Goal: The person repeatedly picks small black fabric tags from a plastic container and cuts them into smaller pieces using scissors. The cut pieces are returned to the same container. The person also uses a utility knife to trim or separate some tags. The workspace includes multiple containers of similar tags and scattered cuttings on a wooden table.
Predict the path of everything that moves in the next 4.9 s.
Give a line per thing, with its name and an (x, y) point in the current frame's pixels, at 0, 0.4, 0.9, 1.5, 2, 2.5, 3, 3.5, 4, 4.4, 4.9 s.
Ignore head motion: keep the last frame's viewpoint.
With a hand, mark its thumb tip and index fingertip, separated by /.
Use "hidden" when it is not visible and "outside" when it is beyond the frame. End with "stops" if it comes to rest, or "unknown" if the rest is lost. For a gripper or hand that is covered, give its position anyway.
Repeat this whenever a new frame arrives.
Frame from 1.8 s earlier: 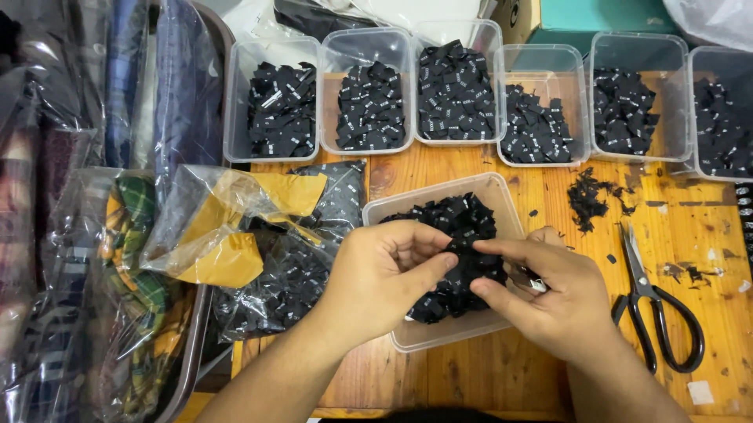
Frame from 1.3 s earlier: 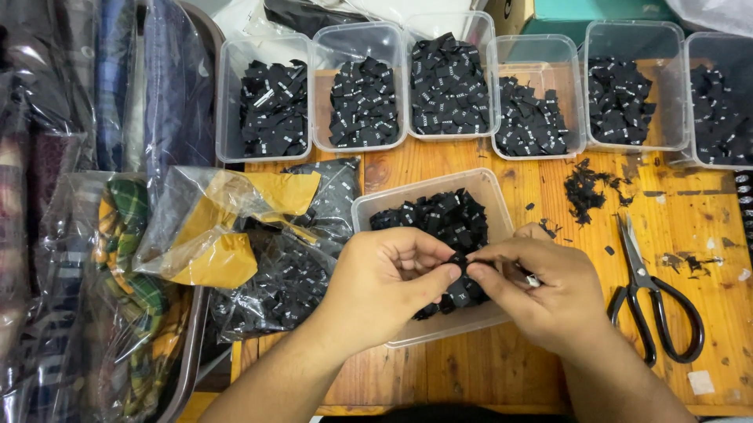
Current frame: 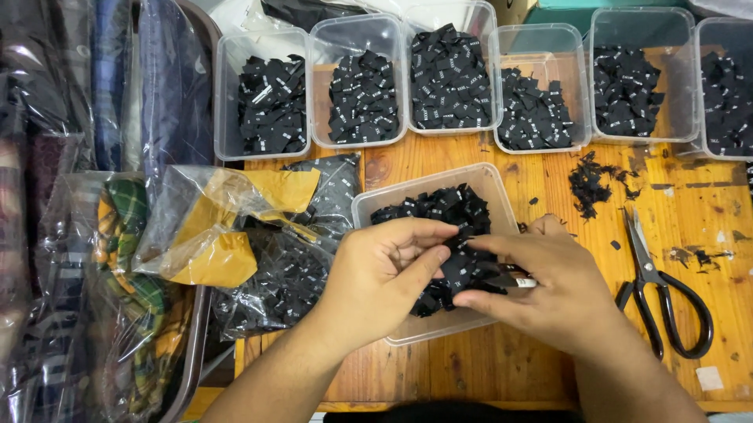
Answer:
small thread snips with white handle: (515, 280) (520, 274) (534, 266) (526, 275) (526, 271) (533, 257) (536, 276) (510, 301) (551, 277) stops
small black fabric tag: (456, 243) (463, 253) (461, 251) (458, 250) (464, 254) (469, 251) (472, 247) (462, 261) (481, 274) (485, 281) (486, 258)
left hand: (447, 252)/(458, 231) (450, 262)/(458, 231) (448, 262)/(455, 229) (455, 260)/(456, 230) (457, 260)/(456, 230) (459, 262)/(463, 232) (462, 260)/(462, 247) (457, 256)/(458, 253) (474, 280)/(471, 285) (481, 289)/(482, 291) (467, 271)/(480, 245)
right hand: (458, 303)/(468, 253) (476, 271)/(479, 259) (492, 263)/(482, 256) (471, 280)/(477, 252) (467, 278)/(477, 250) (482, 260)/(484, 248) (481, 251)/(490, 245) (461, 277)/(459, 272) (497, 277)/(490, 266) (495, 281)/(492, 278) (501, 276)/(501, 278)

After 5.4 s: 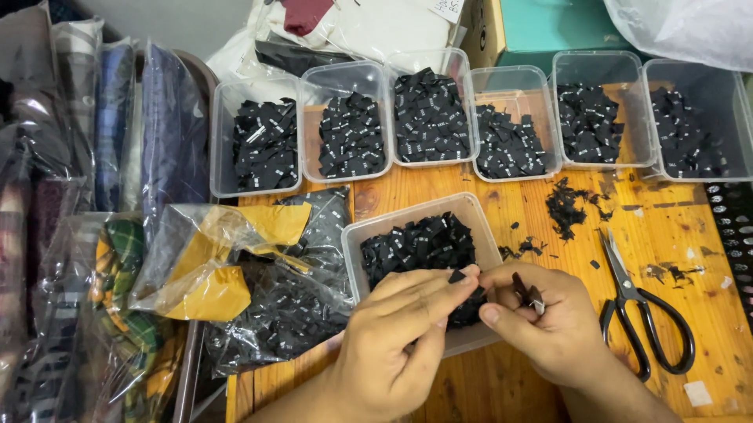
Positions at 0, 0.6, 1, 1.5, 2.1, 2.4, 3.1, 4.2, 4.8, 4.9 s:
small thread snips with white handle: (529, 296) (522, 311) (527, 295) (486, 304) (514, 289) (507, 288) (486, 289) (473, 310) stops
small black fabric tag: (458, 277) (464, 312) (461, 304) (438, 291) (461, 306) (462, 308) (444, 285) (444, 293) stops
left hand: (439, 308)/(469, 280) (458, 311)/(465, 299) (453, 310)/(452, 303) (439, 299)/(436, 284) (460, 320)/(458, 300) (463, 318)/(463, 308) (439, 292)/(439, 278) (436, 298)/(442, 288) stops
right hand: (483, 308)/(480, 293) (474, 313)/(472, 315) (485, 299)/(478, 284) (490, 318)/(467, 301) (480, 310)/(473, 303) (473, 308)/(476, 308) (495, 313)/(474, 301) (471, 332)/(453, 308) (470, 334)/(455, 314) (470, 334)/(455, 316)

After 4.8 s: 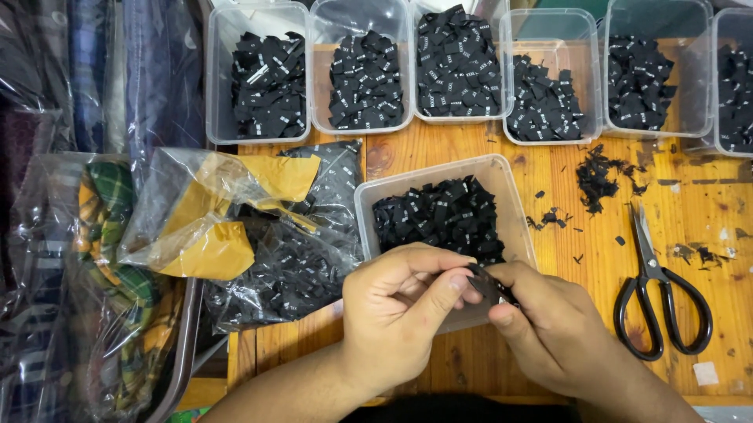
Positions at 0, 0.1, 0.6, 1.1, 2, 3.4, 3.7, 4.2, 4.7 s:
small thread snips with white handle: (494, 287) (493, 285) (492, 285) (491, 285) (491, 288) (560, 233) (571, 220) (584, 226) (609, 228)
left hand: (463, 277)/(467, 265) (464, 278)/(469, 267) (465, 280)/(469, 269) (465, 282)/(470, 270) (464, 282)/(470, 274) (454, 266)/(458, 223) (449, 265)/(448, 225) (279, 139)/(275, 112) (406, 231)/(413, 234)
right hand: (494, 313)/(473, 288) (494, 313)/(473, 290) (494, 309)/(477, 293) (493, 308)/(478, 295) (493, 308)/(478, 296) (566, 255)/(529, 248) (579, 246)/(533, 239) (589, 247)/(544, 240) (578, 246)/(563, 228)

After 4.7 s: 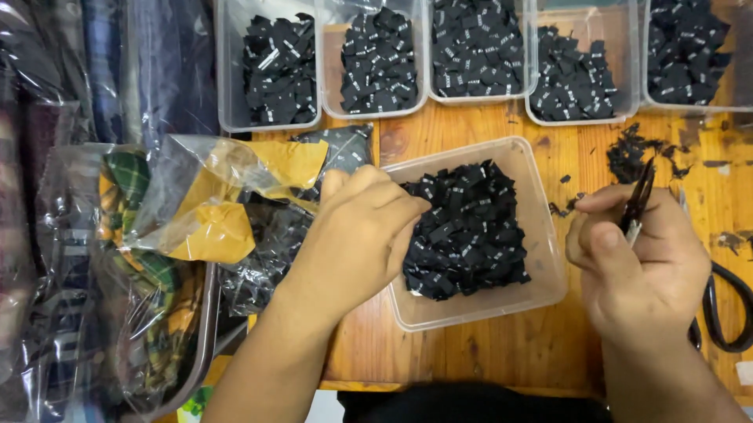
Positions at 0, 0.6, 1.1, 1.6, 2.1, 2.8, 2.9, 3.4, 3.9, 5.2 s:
small thread snips with white handle: (637, 204) (623, 213) (568, 200) (566, 202) (526, 264) (533, 238) (534, 238) (546, 234) (536, 257) (546, 208)
square clear plastic tub of black tags: (468, 233) (479, 227) (460, 229) (453, 223) (444, 226) (444, 226) (444, 226) (444, 226) (444, 226) (458, 234)
small black fabric tag with white mark: hidden hidden hidden hidden (468, 252) (465, 242) (470, 246) (463, 236) (487, 257) hidden
left hand: (417, 209)/(426, 213) (395, 248)/(401, 261) (394, 244)/(406, 264) (396, 240)/(408, 252) (485, 255)/(491, 246) (476, 241)/(482, 232) (476, 241)/(486, 230) (476, 238)/(480, 236) (486, 251)/(490, 256) (447, 273)/(443, 280)
right hand: (601, 224)/(586, 205) (579, 218)/(579, 204) (535, 207)/(542, 194) (527, 211)/(540, 188) (481, 275)/(486, 245) (496, 247)/(502, 238) (495, 246)/(501, 237) (511, 239)/(511, 225) (492, 270)/(500, 246) (518, 207)/(529, 151)

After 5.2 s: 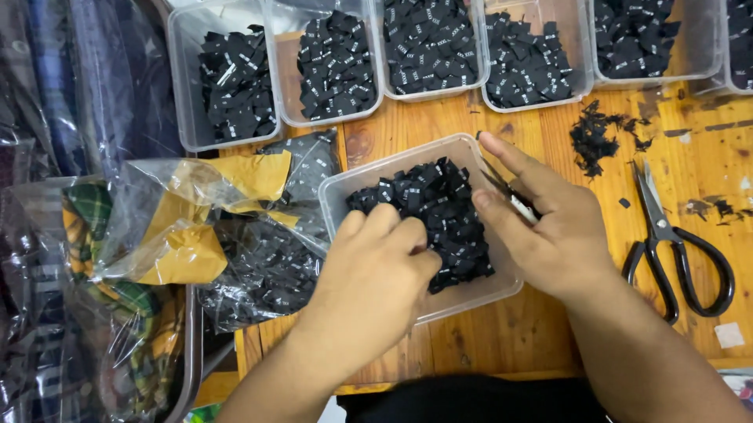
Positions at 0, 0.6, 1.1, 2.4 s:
small thread snips with white handle: (508, 195) (505, 200) (514, 229) (573, 179)
left hand: (420, 269)/(418, 277) (421, 261)/(421, 275) (443, 258)/(442, 261) (440, 219)/(445, 223)
right hand: (481, 197)/(487, 140) (479, 207)/(478, 160) (475, 243)/(467, 206) (519, 187)/(558, 191)

